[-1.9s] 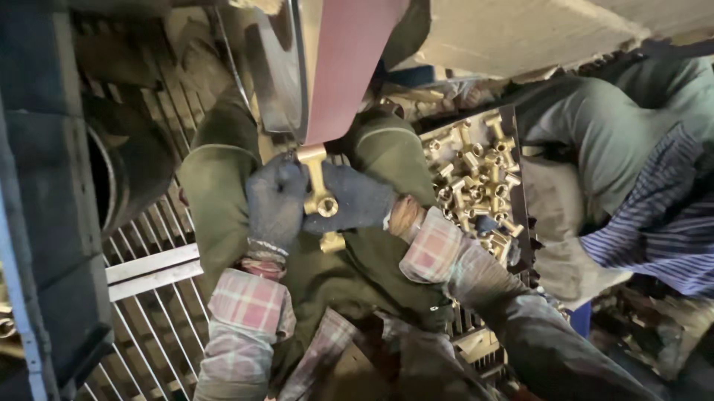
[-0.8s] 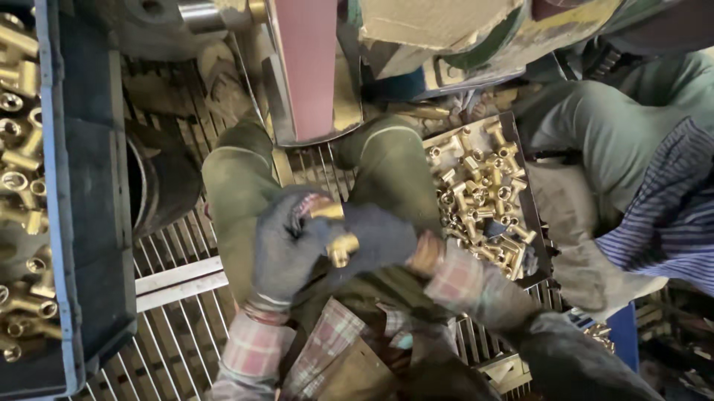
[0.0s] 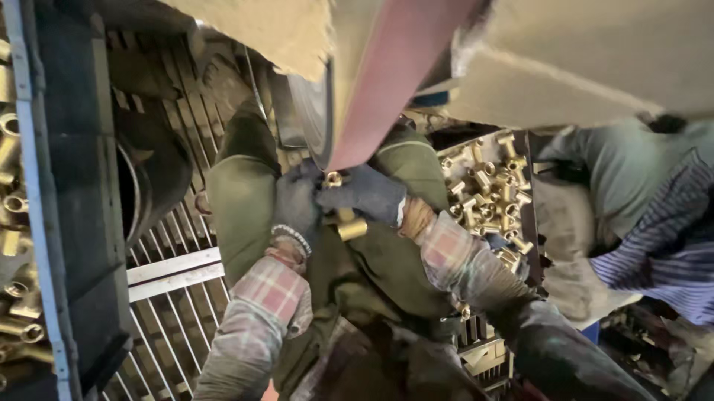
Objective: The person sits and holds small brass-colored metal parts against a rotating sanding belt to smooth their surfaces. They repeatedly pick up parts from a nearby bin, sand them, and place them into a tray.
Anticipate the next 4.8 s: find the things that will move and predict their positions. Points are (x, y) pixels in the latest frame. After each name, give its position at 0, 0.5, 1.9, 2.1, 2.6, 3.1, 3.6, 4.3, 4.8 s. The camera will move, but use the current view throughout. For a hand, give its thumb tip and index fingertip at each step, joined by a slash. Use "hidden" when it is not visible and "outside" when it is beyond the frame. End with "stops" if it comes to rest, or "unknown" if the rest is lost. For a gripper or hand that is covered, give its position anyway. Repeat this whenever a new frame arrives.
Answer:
brass faucet body fitting: (335, 184) (343, 202) (343, 264) (379, 263) (400, 186) (381, 154) (403, 204) (398, 195) (382, 160)
left hand: (325, 182)/(332, 168) (320, 176)/(332, 177) (365, 278)/(333, 232) (369, 285)/(335, 236) (325, 217)/(347, 210) (318, 173)/(343, 193) (332, 227)/(344, 208) (332, 224)/(347, 232) (329, 180)/(339, 183)
right hand: (325, 208)/(310, 177) (328, 224)/(318, 191) (347, 300)/(349, 261) (346, 304)/(338, 280) (400, 199)/(396, 172) (381, 137)/(367, 158) (390, 204)/(377, 188) (395, 213)/(383, 194) (379, 159)/(369, 154)

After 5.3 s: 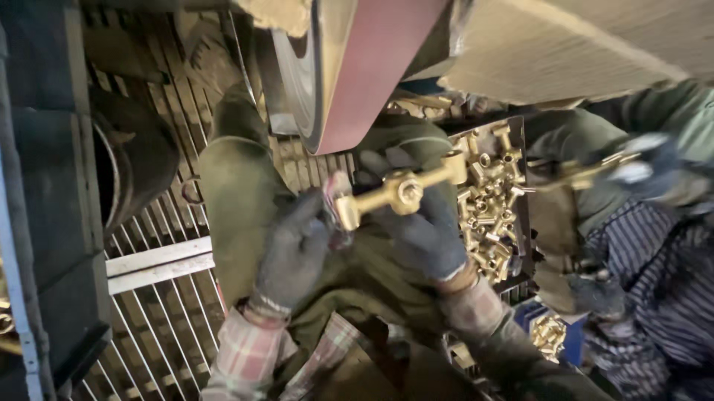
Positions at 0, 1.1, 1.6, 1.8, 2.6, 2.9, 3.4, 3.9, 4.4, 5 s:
brass faucet body fitting: (402, 192) (329, 171) (328, 207) (327, 174) (338, 176) (400, 254) (334, 212) (331, 177) (328, 198) (334, 209)
left hand: (325, 226)/(338, 193) (310, 158)/(318, 149) (307, 173)/(313, 177) (304, 161)/(317, 164) (320, 162)/(321, 165) (354, 231)/(342, 204) (317, 184)/(322, 163) (314, 162)/(324, 158) (309, 167)/(317, 174) (314, 174)/(318, 172)
right hand: (388, 208)/(386, 160) (312, 190)/(299, 164) (320, 232)/(309, 189) (312, 193)/(299, 162) (327, 191)/(316, 179) (378, 273)/(368, 225) (316, 238)/(311, 192) (309, 186)/(306, 161) (311, 219)/(310, 187) (321, 232)/(319, 181)

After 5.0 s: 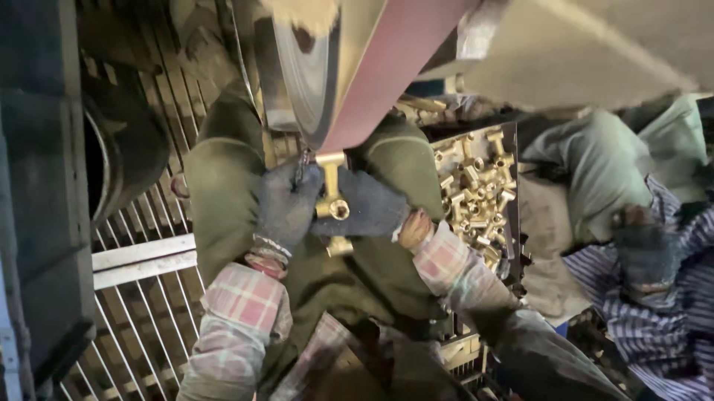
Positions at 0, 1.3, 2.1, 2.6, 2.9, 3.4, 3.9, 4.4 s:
brass faucet body fitting: (334, 206) (398, 216) (381, 139) (392, 192) (406, 202) (373, 128) (387, 156) hidden
left hand: (316, 170)/(318, 168) (310, 257)/(322, 236) (321, 155)/(333, 157) (330, 218)/(344, 193) (330, 232)/(343, 216) (320, 156)/(340, 160) (324, 167)/(342, 175) (227, 246)/(233, 251)
right hand: (320, 229)/(319, 178) (410, 246)/(392, 192) (364, 138)/(354, 128) (381, 192)/(381, 172) (409, 214)/(396, 190) (366, 112)/(365, 130) (381, 165)/(384, 142) (485, 222)/(506, 206)

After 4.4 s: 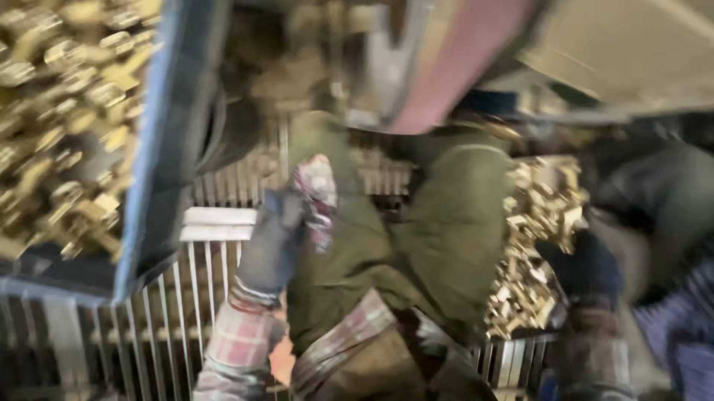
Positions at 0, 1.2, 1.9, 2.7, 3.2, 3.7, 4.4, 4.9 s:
brass faucet body fitting: hidden hidden (367, 250) (387, 190) (389, 191) (393, 165) (389, 169) (392, 172)
left hand: (292, 204)/(296, 208) (98, 91)/(76, 80) (293, 211)/(262, 188) (379, 157)/(389, 158) (374, 160)/(383, 160) (379, 150)/(390, 148) (375, 149)/(383, 151) (379, 147)/(383, 157)
right hand: (539, 249)/(566, 237) (406, 246)/(412, 213) (345, 277)/(342, 224) (371, 207)/(372, 159) (369, 215)/(371, 176) (375, 181)/(371, 163) (372, 186)/(366, 161) (375, 188)/(371, 173)

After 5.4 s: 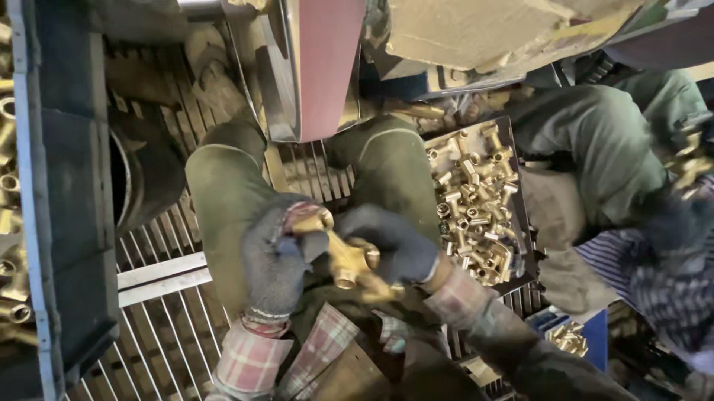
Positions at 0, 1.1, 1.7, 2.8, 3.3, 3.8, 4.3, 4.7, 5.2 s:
brass faucet body fitting: (348, 257) (319, 193) (330, 188) (290, 184) (374, 182) (358, 115) (365, 138) (378, 186) (357, 125)
left hand: (328, 229)/(318, 201) (301, 172)/(306, 162) (311, 158)/(315, 152) (348, 241)/(340, 189) (317, 229)/(319, 193) (305, 146)/(328, 161) (315, 160)/(321, 163) (308, 209)/(311, 207) (307, 158)/(314, 160)
right hand: (371, 293)/(335, 242) (310, 226)/(301, 185) (318, 211)/(308, 167) (322, 271)/(310, 223) (375, 185)/(356, 174) (348, 99)/(343, 129) (358, 151)/(356, 136) (367, 191)/(361, 161) (357, 126)/(349, 130)

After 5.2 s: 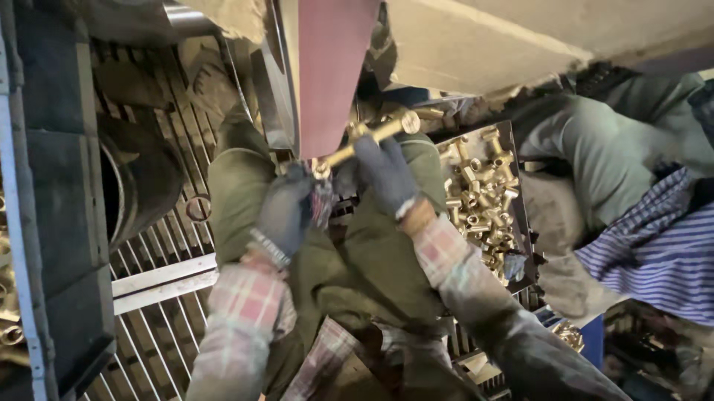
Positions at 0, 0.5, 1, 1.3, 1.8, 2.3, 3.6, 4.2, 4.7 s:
brass faucet body fitting: (361, 141) (368, 146) (390, 190) (361, 257) (325, 212) (326, 198) (337, 180) (345, 251) (332, 207)
left hand: (311, 175)/(318, 177) (313, 161)/(329, 176) (313, 233)/(320, 189) (342, 231)/(340, 207) (310, 184)/(318, 173) (304, 165)/(313, 173) (317, 165)/(325, 173) (323, 229)/(321, 198) (315, 180)/(323, 169)
right hand: (361, 143)/(353, 146) (357, 171)/(350, 150) (351, 224)/(363, 187) (363, 295)/(340, 246) (313, 237)/(306, 198) (313, 218)/(302, 171) (320, 194)/(316, 167) (338, 286)/(338, 237) (320, 236)/(314, 203)

